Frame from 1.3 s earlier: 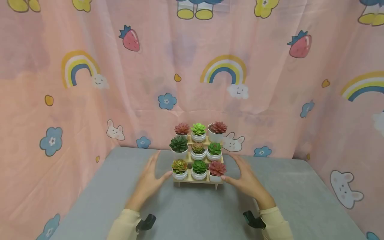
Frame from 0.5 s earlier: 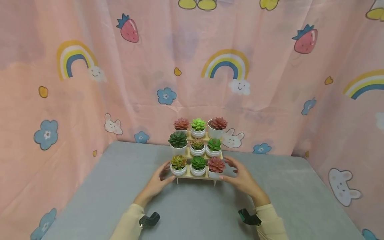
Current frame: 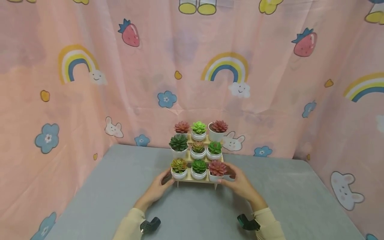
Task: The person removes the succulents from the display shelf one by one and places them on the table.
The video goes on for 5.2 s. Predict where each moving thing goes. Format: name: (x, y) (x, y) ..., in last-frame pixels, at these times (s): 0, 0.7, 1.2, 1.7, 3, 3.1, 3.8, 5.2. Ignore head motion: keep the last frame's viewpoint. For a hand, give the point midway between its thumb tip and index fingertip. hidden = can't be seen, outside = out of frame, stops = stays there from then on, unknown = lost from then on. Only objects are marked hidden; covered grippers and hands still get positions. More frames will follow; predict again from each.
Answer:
pink succulent in square white pot: (217, 171) (217, 171) (218, 172) (224, 171) (238, 172) (238, 173) (239, 173) hidden
right hand: (223, 169) (224, 169) (225, 170) (231, 168) (245, 171) (246, 172) (247, 173) (229, 165)

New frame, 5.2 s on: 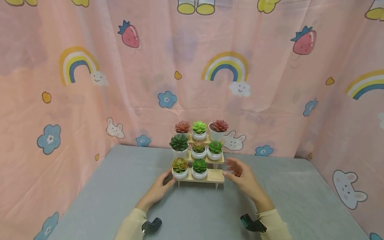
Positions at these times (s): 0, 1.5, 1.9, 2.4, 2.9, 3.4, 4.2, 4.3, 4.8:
green succulent in round white pot: (199, 169) (200, 169) (200, 169) (200, 170) (201, 171) (210, 171) (241, 162) (246, 161) (261, 162)
right hand: (229, 164) (208, 169) (208, 169) (206, 170) (207, 172) (215, 170) (247, 162) (252, 160) (266, 162)

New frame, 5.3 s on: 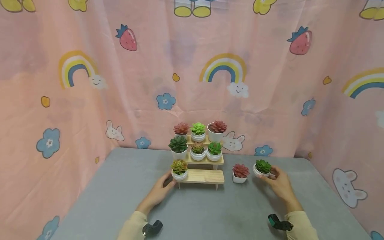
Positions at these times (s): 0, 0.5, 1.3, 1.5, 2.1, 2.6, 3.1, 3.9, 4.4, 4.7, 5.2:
right hand: (269, 170) (268, 174) (268, 175) (268, 176) (268, 172) (266, 166) (255, 165) (235, 171) (218, 173) (205, 173) (192, 168)

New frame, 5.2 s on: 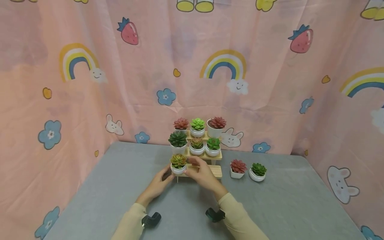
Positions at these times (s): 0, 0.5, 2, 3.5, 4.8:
yellow-green succulent in round white pot: (178, 165) (178, 164) (185, 166) (220, 163) (258, 159)
right hand: (191, 163) (186, 162) (191, 165) (224, 162) (262, 158)

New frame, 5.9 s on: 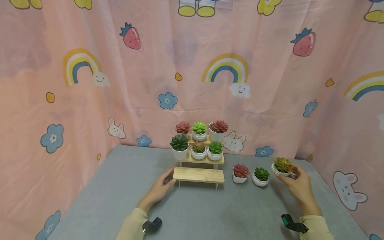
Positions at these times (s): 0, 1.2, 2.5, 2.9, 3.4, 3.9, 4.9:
yellow-green succulent in round white pot: (282, 167) (281, 179) stops
right hand: (285, 168) (287, 179) (289, 166) (280, 164) (261, 165) (254, 165) (230, 154)

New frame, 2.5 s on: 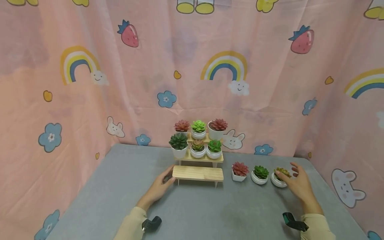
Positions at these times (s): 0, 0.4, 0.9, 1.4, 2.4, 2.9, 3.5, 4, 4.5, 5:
bright green succulent in round white pot: (214, 149) (214, 149) (214, 149) (214, 149) (214, 149) (214, 149) (214, 149) (215, 149) (224, 152) (232, 157)
right hand: (288, 164) (279, 162) (260, 164) (253, 163) (229, 152) (222, 150) (220, 149) (221, 149) (229, 151) (238, 156)

